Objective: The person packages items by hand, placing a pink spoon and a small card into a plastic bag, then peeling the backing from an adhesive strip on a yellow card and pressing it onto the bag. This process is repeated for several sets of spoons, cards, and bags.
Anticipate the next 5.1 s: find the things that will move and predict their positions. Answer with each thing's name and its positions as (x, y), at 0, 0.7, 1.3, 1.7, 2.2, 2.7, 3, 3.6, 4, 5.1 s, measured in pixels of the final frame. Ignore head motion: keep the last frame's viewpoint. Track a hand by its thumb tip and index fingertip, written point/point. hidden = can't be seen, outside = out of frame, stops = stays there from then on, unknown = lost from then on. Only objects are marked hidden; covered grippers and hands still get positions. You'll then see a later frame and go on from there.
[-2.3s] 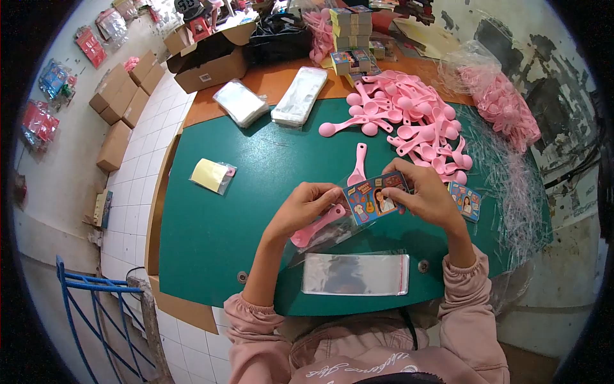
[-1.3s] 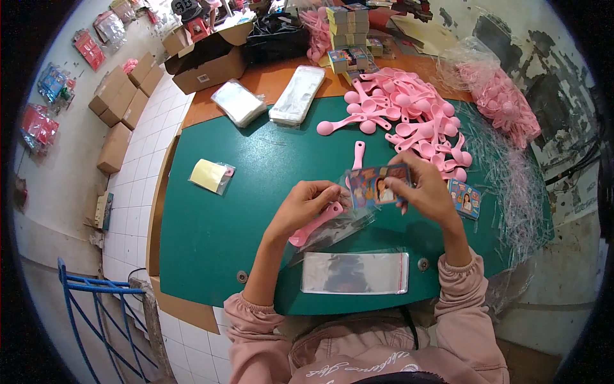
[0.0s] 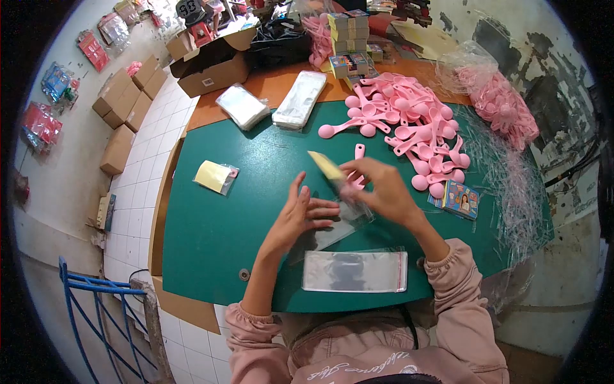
pink plastic spoon: (351, 190) (344, 195) (338, 199) (338, 199) (338, 199) (338, 199) (338, 199) (338, 199) (338, 199) (347, 207)
picture card with yellow back: (329, 169) (323, 174) (323, 175) (323, 175) (323, 175) (323, 175) (323, 175) (323, 175) (323, 175) (326, 184)
clear plastic bag: (340, 180) (324, 183) stops
left hand: (313, 191)/(305, 174) (319, 214)/(312, 191) (317, 211)/(323, 207) (317, 213)/(325, 210) (316, 212)/(324, 211) (319, 212)/(325, 213) (318, 213)/(324, 215) (319, 213)/(325, 216) (318, 213)/(326, 214) (328, 221)/(323, 221)
right hand: (345, 193)/(346, 172) (330, 233)/(330, 224) (382, 198)/(381, 190) (377, 219)/(375, 207) (405, 207)/(406, 201) (413, 210)/(415, 199) (376, 205)/(377, 194) (509, 140)/(509, 143) (498, 130)/(496, 129) (349, 204)/(354, 206)

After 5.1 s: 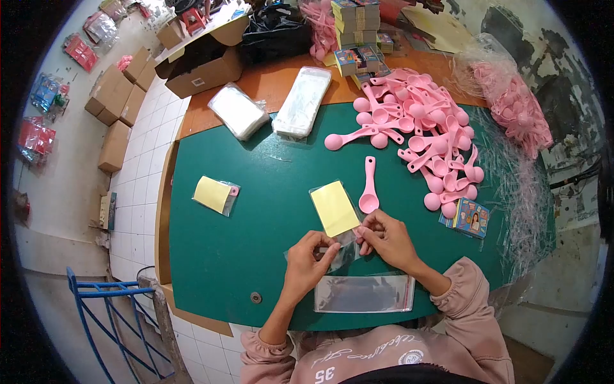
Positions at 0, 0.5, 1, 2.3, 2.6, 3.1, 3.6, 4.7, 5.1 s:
pink plastic spoon: (357, 231) (356, 232) (261, 210) (234, 207) stops
picture card with yellow back: (335, 208) (333, 209) (243, 188) (214, 192) stops
clear plastic bag: (338, 214) (336, 215) (246, 193) (218, 197) stops
pink plastic spoon: (369, 186) (369, 186) (369, 187) (383, 208) (382, 201) (380, 207) (367, 228) (350, 248) (358, 249)
picture card with yellow back: (471, 217) (471, 217) (471, 217) (471, 217) (471, 217) (471, 217) (471, 217) (454, 222) (394, 242)
clear plastic bag: (356, 262) (356, 262) (356, 262) (347, 243) (348, 250) (344, 253) (360, 252) (360, 260) (369, 256)
left hand: (337, 248)/(331, 247) (333, 240)/(325, 239) (238, 211)/(232, 192) (338, 216)/(336, 212) (339, 215)/(332, 204) (349, 222)/(350, 207) (361, 226)/(369, 233) (359, 221)/(370, 221) (365, 233)/(373, 221)
right hand: (359, 231)/(364, 231) (360, 230)/(358, 218) (364, 174)/(367, 155) (398, 188)/(408, 186) (403, 184)/(413, 184) (405, 189)/(416, 186) (389, 206)/(393, 199) (475, 219)/(477, 205) (417, 232)/(415, 222)

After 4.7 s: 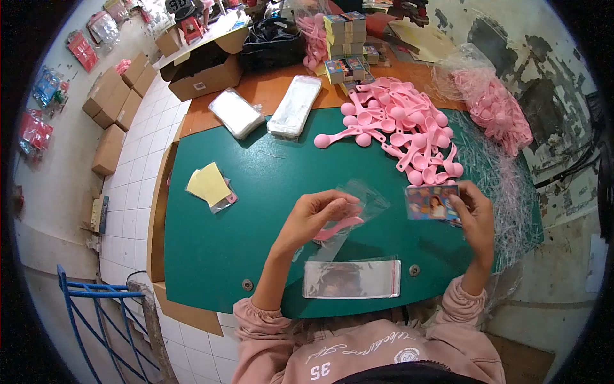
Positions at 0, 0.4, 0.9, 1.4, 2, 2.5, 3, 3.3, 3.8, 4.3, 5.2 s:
pink plastic spoon: (338, 228) (345, 232) (347, 239) (340, 228) (346, 214) (341, 215) (340, 213) (339, 212) (340, 214) (340, 216) (339, 221)
picture card with yellow back: (433, 203) (377, 214) (354, 221) (336, 216) (333, 186) (330, 188) (330, 189) (329, 188) (330, 188) (330, 193) (330, 195)
clear plastic bag: (345, 221) (356, 222) (350, 230) (343, 221) (335, 197) (331, 198) (331, 197) (331, 196) (331, 196) (331, 201) (331, 204)
left hand: (344, 200)/(355, 202) (351, 213)/(358, 205) (346, 237)/(348, 207) (321, 239)/(321, 198) (332, 223)/(314, 201) (331, 235)/(319, 209) (310, 225)/(311, 210) (319, 228)/(321, 212) (313, 227)/(312, 209) (319, 229)/(315, 209) (324, 233)/(318, 210)
right hand: (452, 200)/(453, 188) (396, 206)/(394, 195) (371, 218)/(372, 209) (360, 219)/(366, 218) (350, 230)/(345, 206) (352, 231)/(345, 215) (330, 244)/(329, 235) (328, 246)/(330, 238) (328, 246)/(328, 233) (329, 255)/(330, 247) (347, 251)/(346, 238)

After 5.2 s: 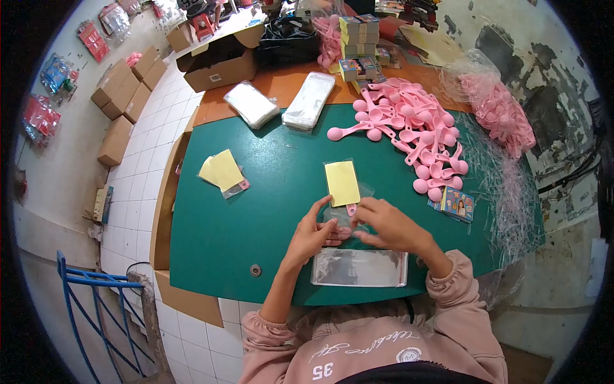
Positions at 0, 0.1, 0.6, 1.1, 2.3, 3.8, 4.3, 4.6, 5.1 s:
pink plastic spoon: (351, 208) (351, 208) (352, 208) (352, 207) (356, 207) (197, 186) (232, 214) stops
picture card with yellow back: (342, 183) (342, 183) (341, 183) (342, 183) (347, 183) (201, 184) (236, 221) stops
clear plastic bag: (343, 192) (343, 191) (342, 191) (343, 194) (349, 190) (202, 185) (231, 216) stops
pink plastic spoon: hidden hidden hidden hidden hidden (416, 152) (398, 166) (387, 177) (377, 188)
clear plastic bag: (333, 233) (333, 233) (333, 233) (333, 233) (333, 233) (333, 233) (349, 207) (345, 212) (347, 216)
left hand: (336, 220)/(330, 199) (331, 217)/(326, 200) (333, 220)/(327, 198) (338, 225)/(326, 196) (343, 221)/(342, 211) (235, 190)/(220, 178) (345, 194)/(338, 179) (349, 192)/(347, 191) (358, 198)/(356, 192)
right hand: (359, 237)/(358, 224) (348, 238)/(345, 226) (342, 238)/(344, 232) (359, 237)/(361, 230) (369, 213)/(370, 206) (411, 166)/(405, 153) (417, 159)/(421, 152) (410, 163)/(411, 158) (399, 171)/(400, 166)

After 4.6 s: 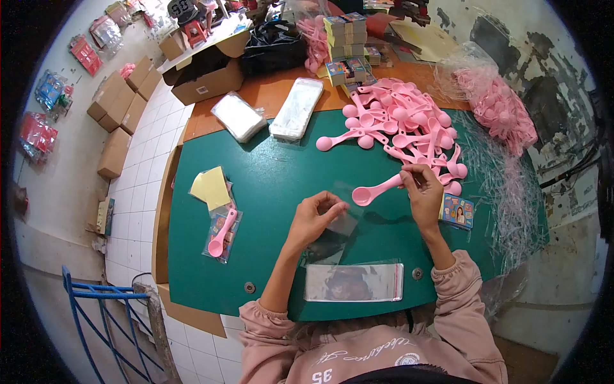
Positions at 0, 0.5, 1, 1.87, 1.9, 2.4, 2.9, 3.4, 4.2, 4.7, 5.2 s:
pink plastic spoon: (378, 189) (367, 202) (366, 217) (327, 238) (327, 238) (330, 244) (341, 255) (350, 228) hidden hidden (354, 212)
picture card with yellow back: (459, 211) (459, 211) (459, 211) (465, 211) (466, 211) (381, 210) (356, 236) (345, 217) (346, 172) (340, 188) (337, 188)
clear plastic bag: (334, 228) (336, 233) (348, 231) (339, 222) (338, 222) (340, 237) (343, 248) (351, 222) (345, 185) (340, 194) (340, 204)
left hand: (339, 206)/(337, 205) (348, 212)/(346, 206) (353, 215)/(358, 210) (340, 198)/(354, 205) (340, 198)/(353, 205) (352, 208)/(359, 215) (353, 230)/(346, 192) (330, 236)/(335, 204) (328, 216)/(323, 195) (333, 223)/(329, 197) (332, 220)/(341, 210)
right hand: (403, 173)/(403, 167) (390, 184)/(391, 178) (380, 194)/(386, 187) (475, 207)/(484, 197) (476, 208)/(484, 198) (395, 199)/(395, 186) (363, 233)/(361, 223) (369, 216)/(373, 211) (341, 227)/(343, 218) (339, 245)/(339, 237) (386, 230)/(383, 218)

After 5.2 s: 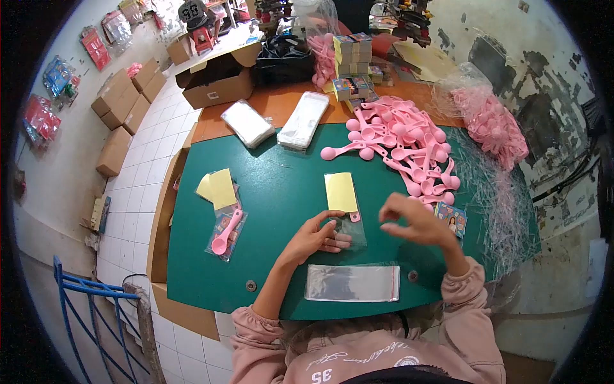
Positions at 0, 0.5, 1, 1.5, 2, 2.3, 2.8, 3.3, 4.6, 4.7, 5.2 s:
pink plastic spoon: (355, 216) (353, 218) (351, 219) (353, 219) (356, 212) (356, 215) (354, 217) (354, 216) hidden hidden (216, 187)
picture card with yellow back: (341, 193) (339, 193) (337, 196) (340, 193) (345, 182) (344, 181) (344, 181) (346, 185) (205, 178) stops
clear plastic bag: (343, 206) (340, 200) (338, 208) (342, 204) (348, 188) (347, 185) (347, 184) (348, 189) (208, 180) (204, 182) (204, 182)
bagged yellow card and spoon: (203, 188) (203, 188) (203, 188) (203, 188) (203, 188) (203, 188) (203, 188) (203, 188) (192, 182) (187, 182) (187, 182)
left hand: (335, 223)/(343, 215) (329, 223)/(338, 214) (335, 229)/(330, 202) (337, 225)/(344, 225) (331, 221)/(337, 220) (337, 227)/(333, 218) (333, 222)/(325, 218) (336, 225)/(326, 197) (229, 199)/(223, 180) (237, 194)/(230, 177) (373, 270)/(377, 254)
right hand: (385, 231)/(383, 219) (340, 249)/(341, 239) (361, 252)/(364, 244) (409, 206)/(411, 174) (362, 218)/(363, 214) (361, 212)/(363, 213) (360, 209)/(363, 206) (361, 212)/(357, 197) (390, 189)/(390, 180) (398, 175)/(399, 167) (403, 120)/(404, 115)

